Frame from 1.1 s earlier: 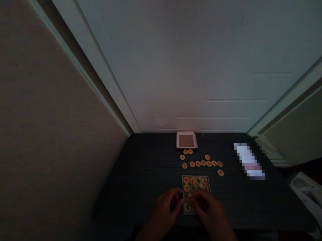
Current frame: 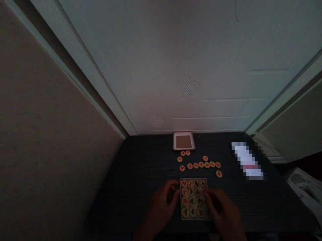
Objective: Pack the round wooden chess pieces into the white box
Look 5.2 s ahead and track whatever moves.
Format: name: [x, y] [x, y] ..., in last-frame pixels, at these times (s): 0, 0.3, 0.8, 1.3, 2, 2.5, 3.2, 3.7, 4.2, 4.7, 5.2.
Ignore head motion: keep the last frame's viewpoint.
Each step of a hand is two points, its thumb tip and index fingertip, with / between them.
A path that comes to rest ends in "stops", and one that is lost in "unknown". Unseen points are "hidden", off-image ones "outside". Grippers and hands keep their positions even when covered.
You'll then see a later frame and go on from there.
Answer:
round wooden chess piece: [190, 166] [190, 166] [191, 164] [202, 179] [203, 180] [197, 183] stops
left hand: [178, 191]/[179, 186] [183, 168]/[185, 165] [191, 166]/[194, 163] [209, 184]/[204, 177] [195, 185]/[197, 176] [193, 186]/[195, 186] [195, 186]/[196, 185] [195, 185]/[196, 182] [186, 176]/[187, 171] [197, 187]/[200, 183] [183, 161]/[184, 159]
right hand: [205, 197]/[203, 195] [227, 190]/[226, 186] [230, 192]/[228, 188] [215, 185]/[210, 181] [207, 185]/[203, 181] [200, 186]/[196, 183] [200, 188]/[196, 184] [202, 187]/[198, 184] [223, 187]/[220, 183] [226, 189]/[222, 185] [227, 189]/[223, 185]

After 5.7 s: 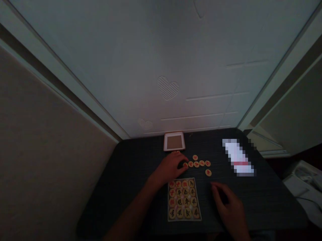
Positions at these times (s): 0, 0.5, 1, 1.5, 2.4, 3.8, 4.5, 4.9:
round wooden chess piece: [170, 160] [170, 160] [170, 160] [170, 160] [169, 160] [171, 198] [172, 214] [172, 215]
left hand: [188, 168]/[190, 164] [189, 165]/[191, 160] [171, 168]/[170, 165] [171, 172]/[172, 166] [168, 162]/[170, 160] [169, 204]/[173, 191] [167, 219]/[172, 213] [164, 204]/[168, 205]
right hand: [213, 189]/[211, 186] [216, 188]/[214, 185] [215, 188]/[214, 185] [214, 188]/[214, 185] [213, 188]/[213, 184] [173, 204]/[173, 199] [174, 214]/[173, 216] [191, 204]/[190, 198]

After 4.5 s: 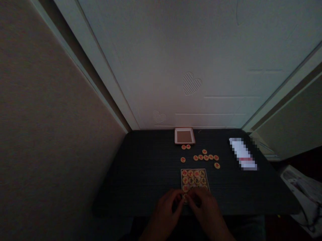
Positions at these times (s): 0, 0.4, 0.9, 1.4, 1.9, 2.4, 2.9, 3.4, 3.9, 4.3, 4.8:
round wooden chess piece: [211, 157] [211, 157] [211, 157] [211, 157] [212, 155] [203, 167] [200, 172] stops
left hand: [183, 201]/[187, 196] [181, 187]/[183, 189] [183, 163]/[185, 156] [210, 156]/[212, 153] [214, 157]/[217, 155] [207, 169]/[202, 169] [200, 168]/[203, 166] [199, 176]/[202, 169] [199, 177]/[199, 173] [198, 178]/[199, 171] [195, 179]/[195, 169]
right hand: [188, 197]/[187, 199] [206, 188]/[203, 184] [226, 182]/[225, 179] [228, 181]/[225, 179] [231, 181]/[228, 179] [213, 177]/[209, 171] [203, 179]/[201, 171] [208, 179]/[205, 174] [204, 178]/[202, 174] [205, 178]/[203, 174] [206, 177]/[204, 174]

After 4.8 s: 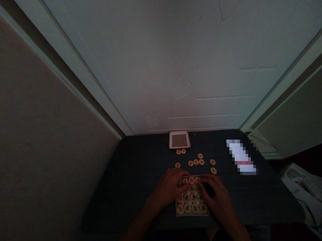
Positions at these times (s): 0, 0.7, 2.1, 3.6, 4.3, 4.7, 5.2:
round wooden chess piece: [183, 151] [183, 151] [191, 161] [194, 187] [192, 191] [187, 189] [186, 189]
left hand: [189, 188]/[190, 177] [181, 172]/[183, 170] [191, 164]/[193, 158] [194, 194]/[195, 189] [175, 187]/[177, 184] [177, 193]/[180, 190] [178, 197]/[181, 192]
right hand: [202, 186]/[199, 182] [200, 180]/[196, 175] [211, 172]/[208, 167] [198, 196]/[195, 190] [193, 193]/[189, 190] [189, 189]/[188, 190] [186, 189]/[186, 190]

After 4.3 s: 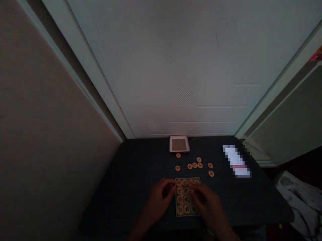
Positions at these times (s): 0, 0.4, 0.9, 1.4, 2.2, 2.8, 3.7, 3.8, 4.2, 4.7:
round wooden chess piece: [178, 168] [178, 168] [178, 168] [178, 168] [177, 167] [190, 176] [191, 198] [189, 199] [186, 200] [186, 200]
left hand: [176, 187]/[178, 185] [178, 193]/[181, 191] [178, 197]/[181, 193] [183, 196]/[187, 192] [180, 170]/[181, 166] [194, 181]/[192, 175] [177, 189]/[180, 188] [177, 194]/[179, 193] [178, 199]/[179, 199] [176, 196]/[179, 199]
right hand: [192, 193]/[189, 191] [188, 191]/[188, 191] [186, 190]/[186, 191] [208, 188]/[207, 187] [218, 188]/[216, 188] [213, 187]/[210, 184] [193, 198]/[191, 198] [190, 199]/[189, 202] [187, 199]/[186, 202] [192, 195]/[190, 197]

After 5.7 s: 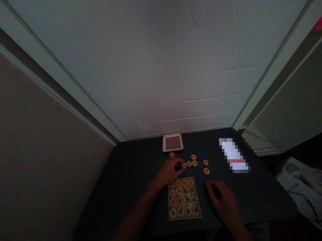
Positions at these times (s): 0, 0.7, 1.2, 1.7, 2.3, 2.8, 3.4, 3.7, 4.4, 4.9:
round wooden chess piece: [184, 165] [175, 172] [180, 188] [182, 193] [194, 203] [191, 207] [181, 213] stops
left hand: [185, 170]/[186, 164] [178, 175]/[172, 171] [178, 190]/[178, 184] [178, 197]/[179, 193] [169, 206]/[172, 200] [169, 212]/[173, 208] [168, 214]/[173, 207] [168, 213]/[173, 208] [166, 198]/[169, 195] [172, 163]/[175, 158]
right hand: [208, 186]/[206, 185] [208, 186]/[207, 185] [190, 197]/[187, 188] [183, 205]/[178, 191] [194, 208]/[190, 202] [191, 214]/[189, 207] [181, 215]/[183, 215] [180, 216]/[181, 216] [194, 206]/[192, 201] [211, 191]/[210, 188]

